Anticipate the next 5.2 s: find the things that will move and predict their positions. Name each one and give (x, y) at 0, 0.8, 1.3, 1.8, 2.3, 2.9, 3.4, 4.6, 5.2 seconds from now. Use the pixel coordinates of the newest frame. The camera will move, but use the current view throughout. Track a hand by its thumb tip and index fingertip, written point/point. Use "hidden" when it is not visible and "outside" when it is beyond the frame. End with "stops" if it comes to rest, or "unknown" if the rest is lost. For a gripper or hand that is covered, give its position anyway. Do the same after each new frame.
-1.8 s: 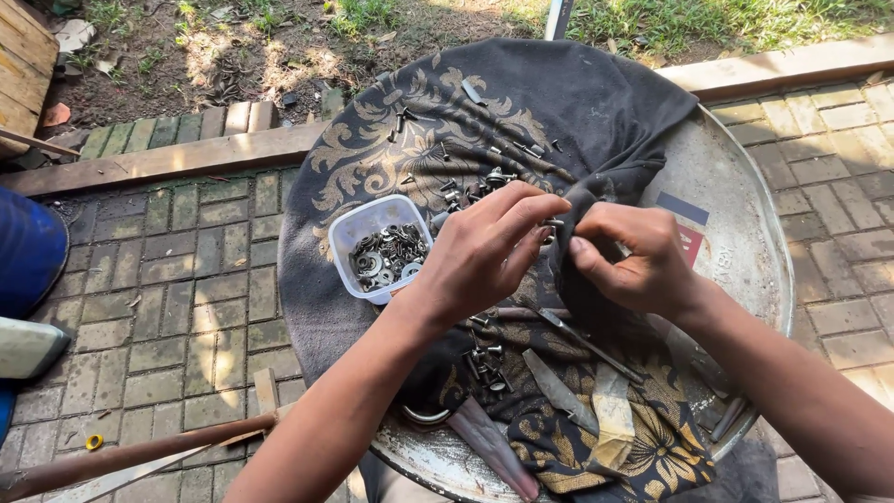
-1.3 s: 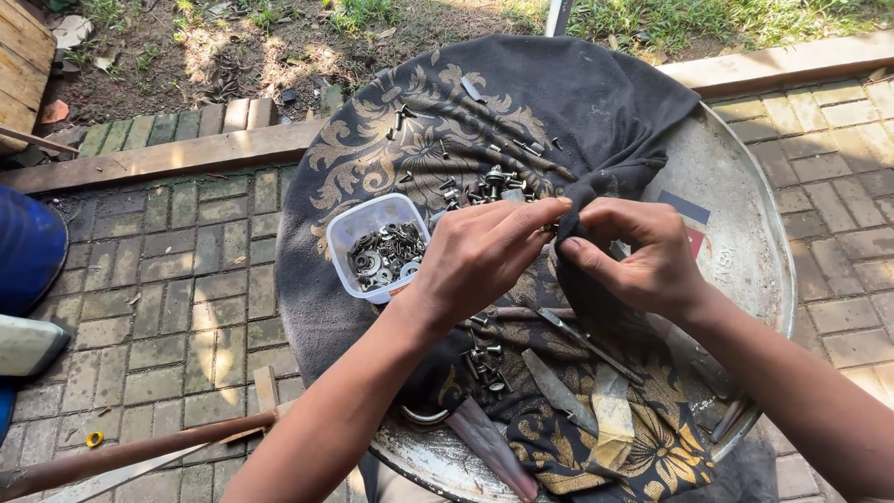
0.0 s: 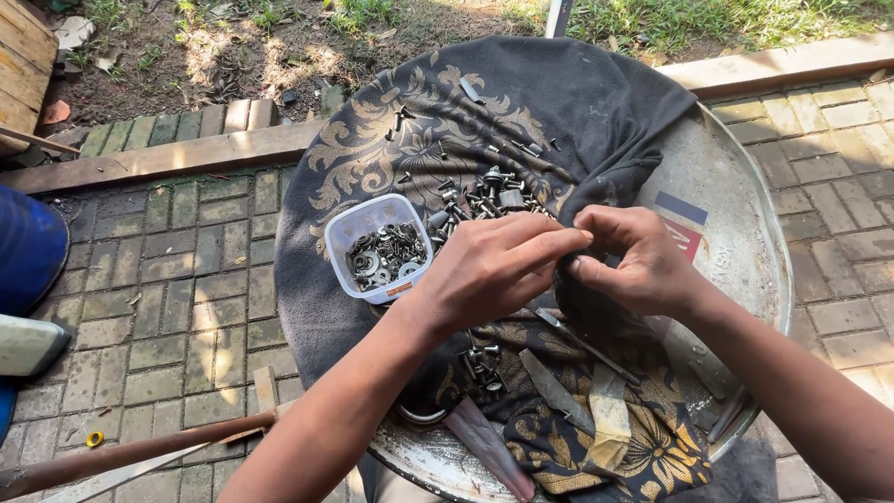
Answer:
black cloth with gold floral pattern: (550, 177) (550, 180) (554, 183) (551, 186) (552, 184) (560, 199) stops
thin metal-handled brush: (587, 345) (587, 345) (587, 345) (587, 345) (587, 345) (607, 328) (625, 313) (658, 166) (616, 293)
small metal bolt: hidden hidden (569, 242) hidden hidden hidden hidden hidden (530, 292)
left hand: (554, 243)/(590, 238) (548, 258)/(581, 248) (541, 265)/(565, 251) (523, 245)/(514, 242) (518, 240)/(511, 251) (484, 262)/(496, 254) (482, 251)/(495, 251) (516, 212)/(514, 219) (523, 305)/(523, 294)
right hand: (570, 259)/(570, 253) (573, 256)/(578, 259) (644, 187)/(658, 184) (542, 310)/(553, 285) (607, 231)/(648, 243) (559, 331)/(572, 309) (575, 249)/(559, 227) (610, 147)/(606, 149) (573, 291)/(575, 292)

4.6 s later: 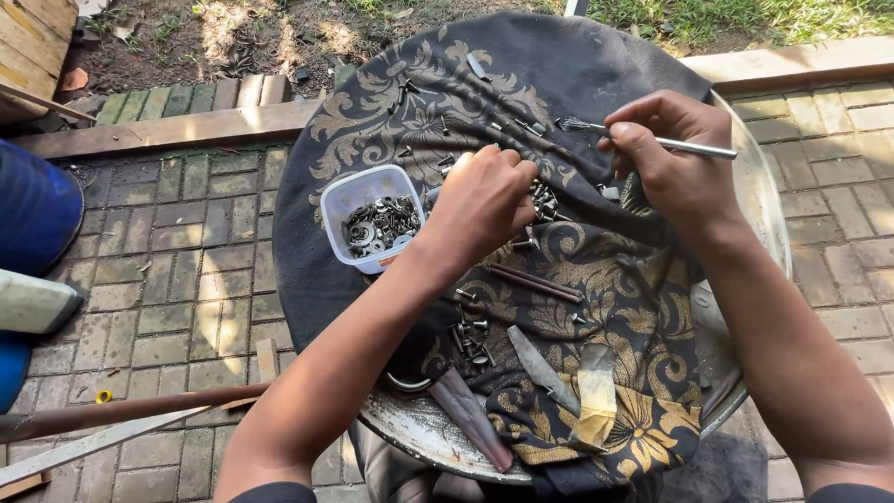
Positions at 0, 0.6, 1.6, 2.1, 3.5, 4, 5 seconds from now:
thin metal-handled brush: (654, 141) (604, 270) (594, 304) (592, 302) (588, 301) (598, 287) (590, 297)
left hand: (514, 190)/(512, 197) (514, 282)/(515, 271) (515, 281)/(520, 274) (515, 276)/(541, 246) (516, 281)/(512, 269) (517, 280)/(512, 270) (513, 278)/(506, 278)
right hand: (611, 125)/(606, 127) (565, 271)/(567, 271) (553, 295)/(574, 303) (554, 299)/(575, 306) (557, 295)/(577, 301) (566, 274)/(583, 282) (560, 282)/(582, 293)

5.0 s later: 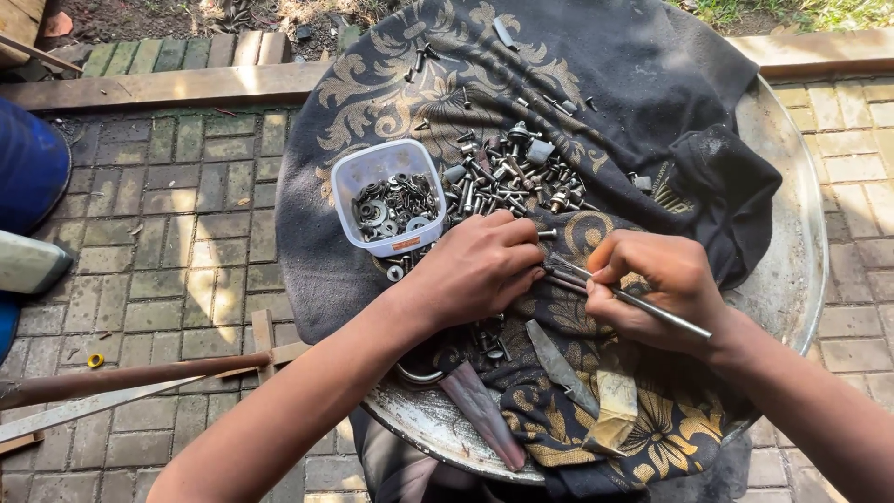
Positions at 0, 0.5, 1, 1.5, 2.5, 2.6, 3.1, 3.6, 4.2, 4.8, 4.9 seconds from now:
thin metal-handled brush: (630, 299) (627, 303) (630, 299) (618, 323) (620, 315) (616, 324) (620, 318) (618, 322) (625, 314) (618, 321) (630, 311)
right hand: (588, 277)/(612, 290) (583, 289)/(605, 295) (589, 282)/(610, 293) (576, 299)/(605, 316) (576, 291)/(608, 305) (570, 301)/(598, 316) (577, 293)/(606, 308) (571, 302)/(599, 314) (580, 293)/(606, 305) (569, 303)/(598, 312) (584, 288)/(610, 303)

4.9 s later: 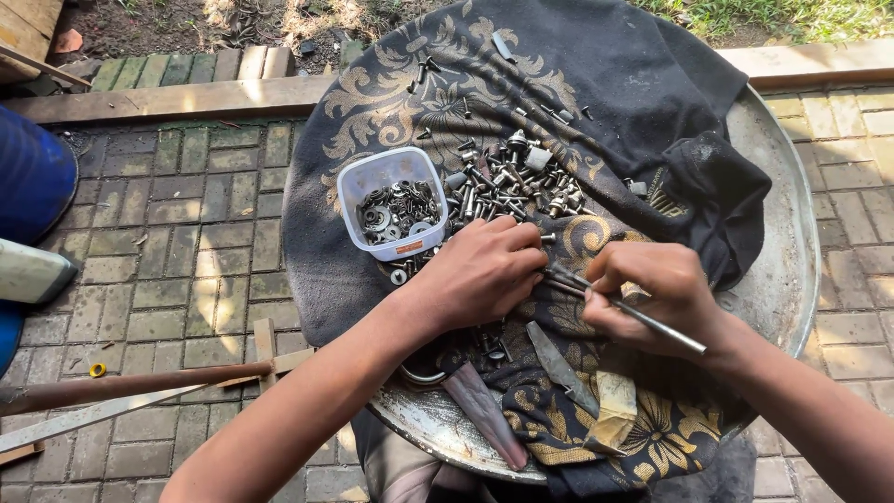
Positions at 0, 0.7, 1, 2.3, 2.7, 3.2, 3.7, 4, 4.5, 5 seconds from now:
thin metal-handled brush: (629, 310) (614, 328) (615, 319) (627, 315) (622, 321) (625, 316) (618, 320) (623, 322) (622, 313) (611, 341)
right hand: (584, 288)/(608, 303) (566, 306)/(594, 315) (569, 299)/(595, 309) (578, 295)/(607, 304) (575, 303)/(599, 313) (576, 299)/(601, 309) (573, 298)/(600, 310) (573, 305)/(601, 314) (579, 290)/(605, 304) (566, 311)/(592, 327)

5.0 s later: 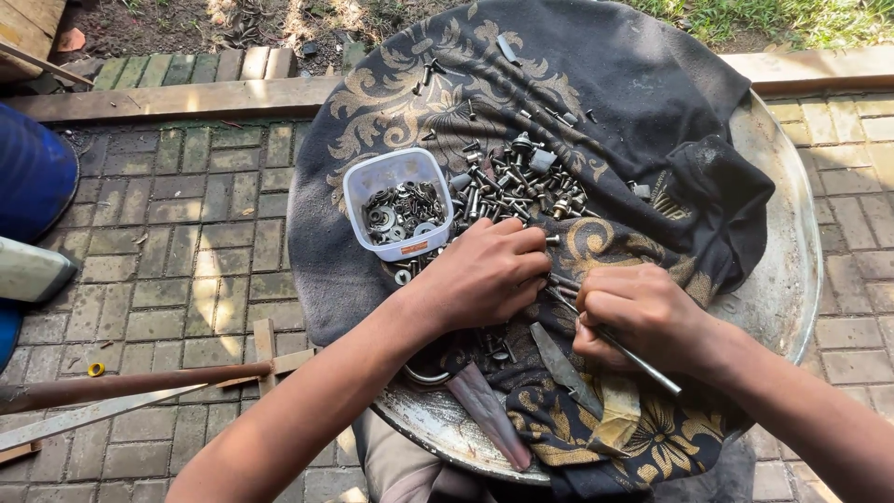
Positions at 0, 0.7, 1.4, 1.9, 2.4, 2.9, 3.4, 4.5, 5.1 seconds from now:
thin metal-handled brush: (615, 342) (616, 338) (618, 326) (618, 329) (616, 332) (619, 324) (616, 330) (628, 320) (619, 329)
right hand: (569, 312)/(595, 328) (571, 309)/(595, 322) (576, 296)/(607, 313) (572, 302)/(599, 314) (570, 306)/(595, 319) (571, 302)/(599, 314) (567, 305)/(596, 315) (585, 295)/(612, 308) (574, 302)/(601, 316)

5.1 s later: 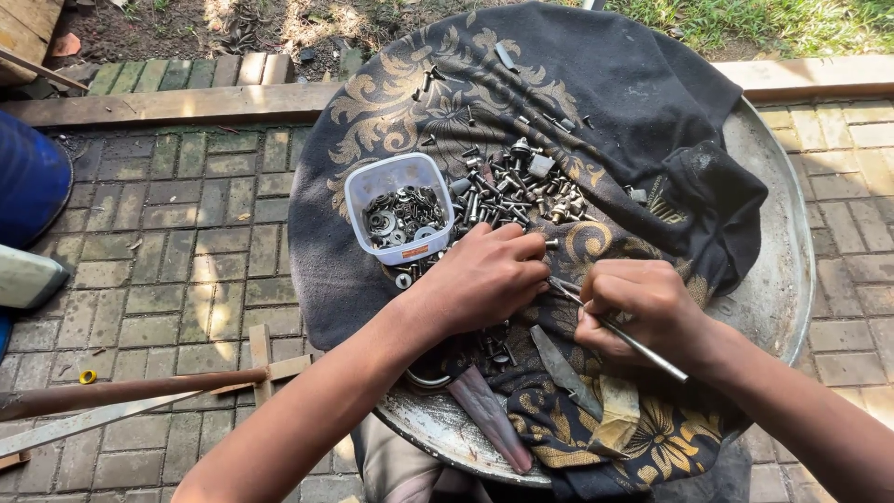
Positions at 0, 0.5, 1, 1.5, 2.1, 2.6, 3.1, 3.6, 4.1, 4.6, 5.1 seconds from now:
thin metal-handled brush: (619, 331) (624, 332) (623, 326) (625, 326) (604, 297) (608, 337) stops
left hand: (539, 283)/(529, 280) (541, 286)/(535, 279) (542, 281)/(530, 280) (540, 280)/(530, 280) (544, 286)/(535, 278) (564, 274)/(568, 258) (639, 251)/(645, 240) (633, 252)/(652, 244) (623, 269)/(638, 265) (625, 273)/(644, 262) (644, 283)/(654, 271)
right hand: (573, 305)/(601, 319) (577, 309)/(603, 324) (578, 305)/(604, 317) (582, 298)/(608, 310) (581, 268)/(577, 258) (695, 246)/(757, 237) (684, 260)/(675, 240) (644, 266)/(650, 256) (648, 271)/(638, 268) (640, 279)/(645, 279) (659, 281)/(655, 275)

